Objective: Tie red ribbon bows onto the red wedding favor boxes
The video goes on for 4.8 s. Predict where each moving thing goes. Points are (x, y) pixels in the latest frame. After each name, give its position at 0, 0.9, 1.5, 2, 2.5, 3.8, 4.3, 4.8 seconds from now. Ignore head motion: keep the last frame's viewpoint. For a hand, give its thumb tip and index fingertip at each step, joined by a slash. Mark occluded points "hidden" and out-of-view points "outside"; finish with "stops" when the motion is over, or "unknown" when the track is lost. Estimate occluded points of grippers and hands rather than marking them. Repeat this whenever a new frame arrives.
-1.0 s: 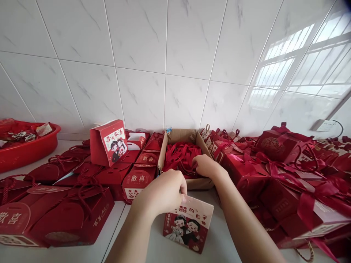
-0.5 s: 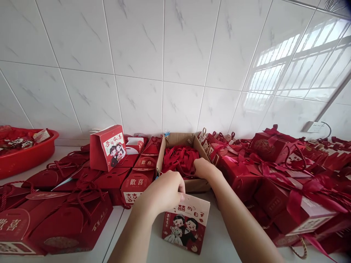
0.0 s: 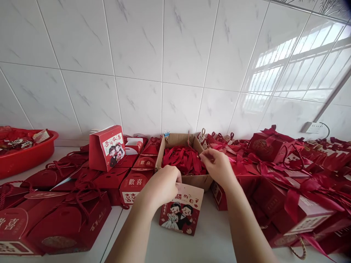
cream-topped red favor box with cartoon bride and groom: (181, 210) (190, 208) (190, 208) (190, 208) (190, 208) (190, 208) (190, 208) (185, 202)
dark red handle strap: hidden (207, 133) (210, 138) (216, 137) (198, 146) (237, 194) (239, 184) (248, 183)
left hand: (179, 185)/(180, 192) (213, 172)/(215, 178) (209, 171)/(212, 172) (217, 174)/(218, 170) (216, 191)/(214, 187) (204, 176)/(211, 179) (202, 171)/(208, 172) (187, 189)/(186, 172)
right hand: (200, 155)/(199, 159) (216, 170)/(214, 172) (217, 167)/(215, 171) (217, 167)/(215, 172) (229, 182)/(227, 179) (212, 180)/(212, 182) (211, 178)/(211, 177) (219, 174)/(220, 175)

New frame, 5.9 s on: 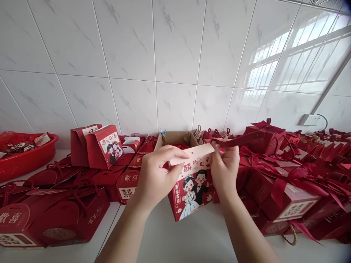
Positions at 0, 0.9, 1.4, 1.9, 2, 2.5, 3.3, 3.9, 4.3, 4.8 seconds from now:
cream-topped red favor box with cartoon bride and groom: (192, 183) (192, 176) (189, 171) (191, 169) (191, 175) (187, 188) (199, 169) (199, 168) (201, 162) (204, 154)
dark red handle strap: (237, 141) (247, 142) (220, 166) (220, 132) (212, 131) (178, 160) (184, 177) (195, 193) (197, 201) (197, 205)
left hand: (181, 159)/(189, 159) (186, 153)/(175, 136) (184, 154)/(168, 139) (187, 157)/(179, 147) (185, 156)/(177, 142) (171, 154)/(182, 148) (183, 171)/(191, 167) (190, 189)/(201, 184) (189, 190)/(197, 187) (190, 179)/(195, 191)
right hand: (214, 143)/(215, 141) (223, 139)/(224, 141) (197, 157)/(196, 157) (197, 155)/(208, 143) (197, 156)/(207, 152) (186, 176)/(190, 175) (196, 181)/(204, 188) (205, 183)/(213, 190) (210, 184)/(216, 199) (212, 175)/(215, 195)

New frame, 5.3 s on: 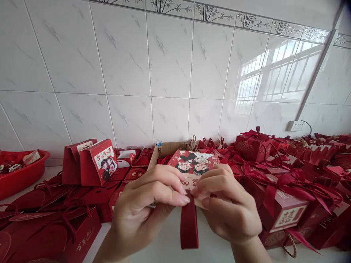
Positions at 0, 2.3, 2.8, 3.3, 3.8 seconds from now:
red favor box with cartoon couple on cream panel: (100, 161) (100, 161) (103, 163) (153, 178) (194, 181)

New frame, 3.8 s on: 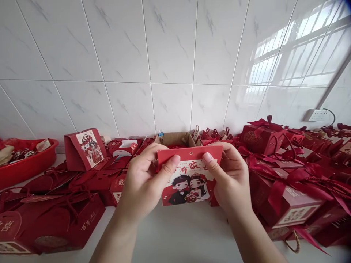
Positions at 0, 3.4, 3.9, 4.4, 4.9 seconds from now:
red favor box with cartoon couple on cream panel: (188, 175) hidden (187, 198) (173, 205) (173, 205)
tan handle strap: hidden (186, 173) (212, 231) (220, 242) (214, 242)
right hand: (205, 154)/(209, 150) (217, 155)/(216, 149) (220, 172)/(220, 173) (208, 200)/(211, 202) (203, 200)/(204, 201)

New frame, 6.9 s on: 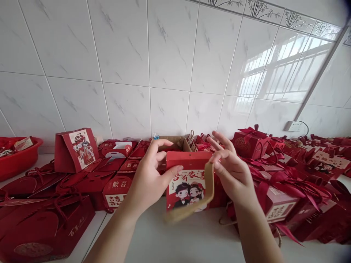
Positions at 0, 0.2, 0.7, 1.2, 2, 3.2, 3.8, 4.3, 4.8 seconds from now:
red favor box with cartoon couple on cream panel: (188, 181) (190, 182) (187, 180) (190, 181) (200, 177) (192, 181) stops
tan handle strap: (202, 202) (191, 181) (175, 205) (176, 213) (178, 188) (170, 194) (173, 193) (177, 215) (179, 217)
left hand: (182, 165)/(174, 150) (185, 162)/(179, 149) (180, 158)/(179, 158) (185, 165)/(185, 167) (161, 184)/(163, 179) (175, 184)/(178, 184) (180, 186)/(182, 183) (183, 201)/(190, 194) (186, 201)/(193, 182)
right hand: (212, 164)/(211, 167) (210, 158)/(207, 158) (200, 168)/(197, 169) (200, 168)/(200, 165) (206, 160)/(219, 159) (185, 192)/(198, 188) (190, 191)/(204, 187) (196, 197)/(210, 198) (203, 197)/(219, 211)

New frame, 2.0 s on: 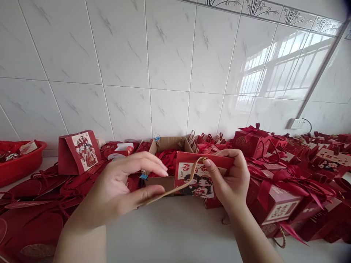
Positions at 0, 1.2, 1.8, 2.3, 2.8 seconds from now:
red favor box with cartoon couple on cream panel: (200, 177) (193, 181) stops
tan handle strap: (178, 188) (171, 194) (174, 194) (178, 215) (179, 217)
left hand: (162, 185)/(164, 179) (176, 184)/(178, 184) (180, 186)/(182, 183) (184, 201)/(190, 194) (187, 201)/(193, 182)
right hand: (207, 160)/(219, 159) (186, 192)/(198, 188) (191, 191)/(204, 187) (197, 197)/(210, 197) (203, 197)/(219, 210)

